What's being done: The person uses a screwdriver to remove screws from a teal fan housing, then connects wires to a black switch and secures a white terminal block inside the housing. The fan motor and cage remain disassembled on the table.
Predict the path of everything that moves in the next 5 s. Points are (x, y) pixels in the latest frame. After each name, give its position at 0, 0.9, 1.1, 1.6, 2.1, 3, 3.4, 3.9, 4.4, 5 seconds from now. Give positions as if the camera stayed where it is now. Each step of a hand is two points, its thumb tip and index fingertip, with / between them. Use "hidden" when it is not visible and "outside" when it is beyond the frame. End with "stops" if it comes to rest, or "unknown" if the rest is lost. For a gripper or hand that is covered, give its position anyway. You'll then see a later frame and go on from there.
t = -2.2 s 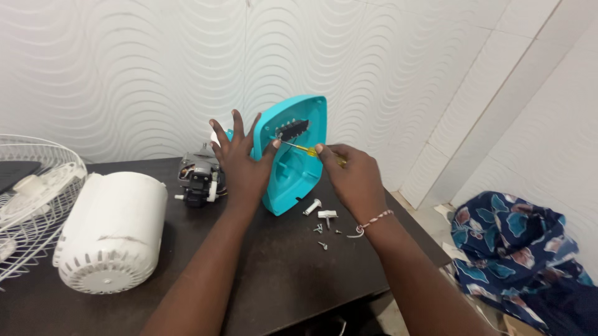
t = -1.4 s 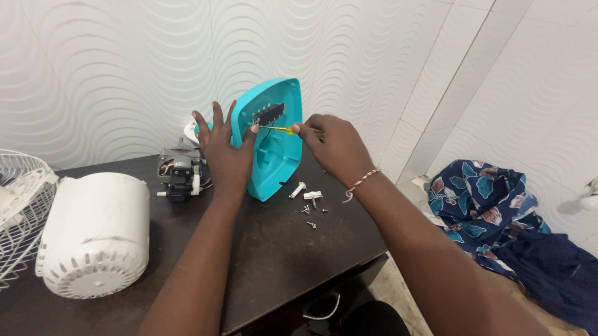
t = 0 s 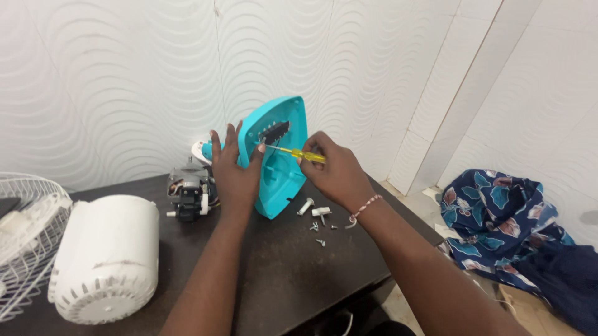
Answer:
yellow-handled screwdriver: (298, 153) (297, 149) (295, 152) (296, 151) (295, 155) (295, 152) (294, 155) (290, 204) (282, 230) (290, 228)
right hand: (300, 160)/(310, 152) (295, 146)/(305, 150) (292, 149)/(305, 148) (298, 142)/(307, 150) (301, 150)/(309, 159) (297, 155)/(303, 152) (296, 152)/(301, 157) (296, 205)/(298, 202) (284, 253)/(290, 233) (330, 236)/(324, 230)

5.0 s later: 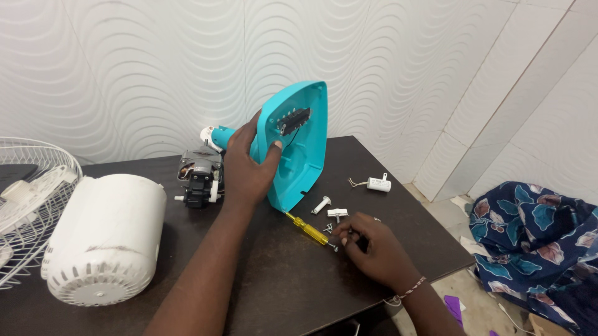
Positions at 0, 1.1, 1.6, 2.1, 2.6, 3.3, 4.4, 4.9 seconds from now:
small silver screw: (332, 245) (340, 228) (349, 219) (325, 113) (311, 114) hidden (337, 198) (337, 198)
small silver screw: (335, 249) (335, 249) (335, 249) (335, 249) (335, 249) (335, 249) (342, 250) (327, 174)
left hand: (277, 146)/(262, 109) (312, 128)/(300, 84) (304, 124)/(291, 95) (298, 122)/(285, 92) (297, 120)/(283, 94) (298, 119)/(286, 95) (299, 120)/(286, 83) (298, 117)/(286, 92)
right hand: (344, 239)/(338, 232) (338, 230)/(341, 227) (346, 220)/(345, 216) (331, 115)/(325, 113) (317, 116)/(310, 116) (330, 132)/(328, 133) (350, 254)/(348, 248) (345, 144)/(337, 143)

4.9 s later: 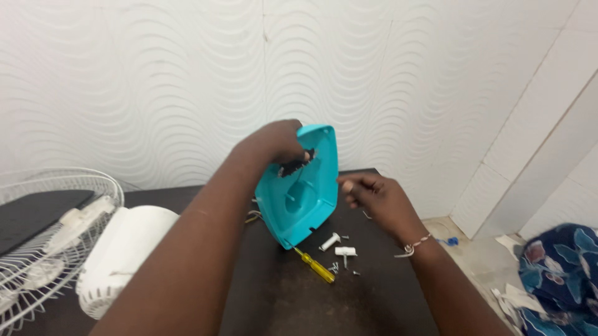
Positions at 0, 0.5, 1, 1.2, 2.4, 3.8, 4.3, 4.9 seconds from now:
yellow-handled screwdriver: (309, 260) (309, 260) (309, 260) (309, 260) (309, 260) (309, 260) (308, 267) (343, 208)
small silver screw: (333, 213) (323, 145) (319, 157) (319, 154) (317, 155) hidden hidden hidden
left hand: (305, 159)/(297, 135) (304, 161)/(297, 138) (305, 161)/(297, 135) (304, 161)/(297, 138) (305, 162)/(298, 137) (307, 163)/(318, 153) (304, 163)/(321, 130) (304, 158)/(318, 150)
right hand: (347, 187)/(341, 185) (329, 145)/(324, 146) (323, 156)/(319, 154) (324, 156)/(321, 155) (322, 155)/(317, 151) (321, 171)/(324, 176) (309, 281)/(324, 272) (353, 205)/(350, 212)

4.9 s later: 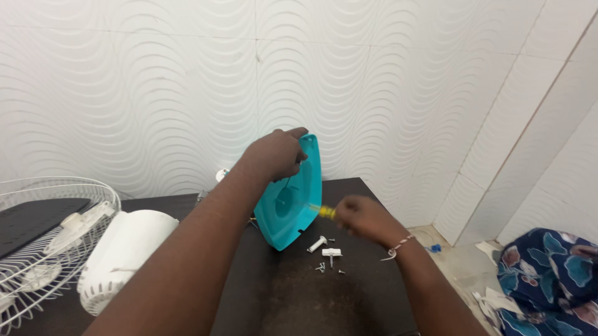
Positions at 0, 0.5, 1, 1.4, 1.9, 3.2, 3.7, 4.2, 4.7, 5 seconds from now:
yellow-handled screwdriver: (328, 212) (333, 171) stops
left hand: (292, 166)/(305, 159) (291, 170)/(306, 143) (289, 171)/(304, 152) (290, 170)/(304, 159) stops
right hand: (337, 209)/(336, 217) (337, 174)/(336, 172) (338, 175)/(337, 175) (338, 175)/(337, 175) (340, 169)/(340, 176) (339, 168)/(345, 173) (340, 169)/(347, 175) (342, 174)/(349, 171) (343, 170)/(344, 175) (336, 178)/(345, 173)

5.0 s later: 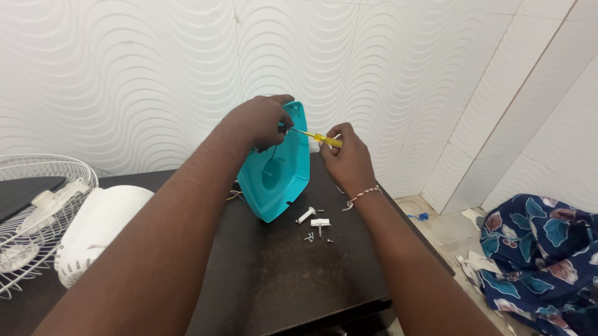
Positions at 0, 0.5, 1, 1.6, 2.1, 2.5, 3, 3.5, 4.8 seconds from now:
yellow-handled screwdriver: (320, 137) (319, 140) (318, 142) (317, 140) (314, 135) (313, 135) (315, 135) (313, 134) (335, 201)
left hand: (275, 137)/(289, 128) (272, 138)/(287, 129) (272, 136)/(289, 126) (275, 135)/(290, 125) (273, 135)/(288, 124) (272, 128)/(290, 104) (271, 127)/(291, 100) (274, 127)/(292, 100) (280, 127)/(286, 107)
right hand: (322, 143)/(331, 138) (320, 147)/(334, 138) (324, 141)/(327, 142) (322, 145)/(334, 138) (320, 141)/(329, 134) (322, 137)/(325, 148) (323, 134)/(330, 145) (318, 138)/(324, 139) (343, 211)/(345, 200)

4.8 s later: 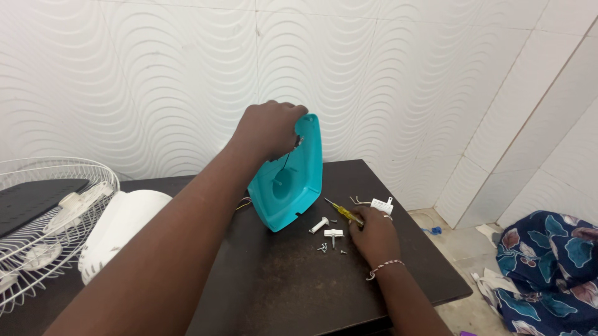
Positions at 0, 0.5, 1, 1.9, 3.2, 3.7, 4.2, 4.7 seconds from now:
teal fan base housing: (287, 174) (289, 173) (280, 173) (277, 168) (277, 158) (278, 153) (282, 162) (278, 160)
white capacitor with wires: (381, 206) hidden hidden (378, 207) (287, 173) (294, 175) (284, 186) (288, 181)
left hand: (292, 137)/(299, 117) (279, 139)/(281, 111) (259, 143)/(260, 125) (262, 149)/(253, 129) (269, 161)/(267, 157) (285, 164)/(277, 151) stops
right hand: (352, 222)/(354, 211) (360, 208)/(362, 195) (360, 211)/(360, 207) (372, 212)/(374, 201) (286, 163)/(290, 160) (293, 166)/(290, 165) (291, 172)/(291, 167) (299, 163)/(300, 158)

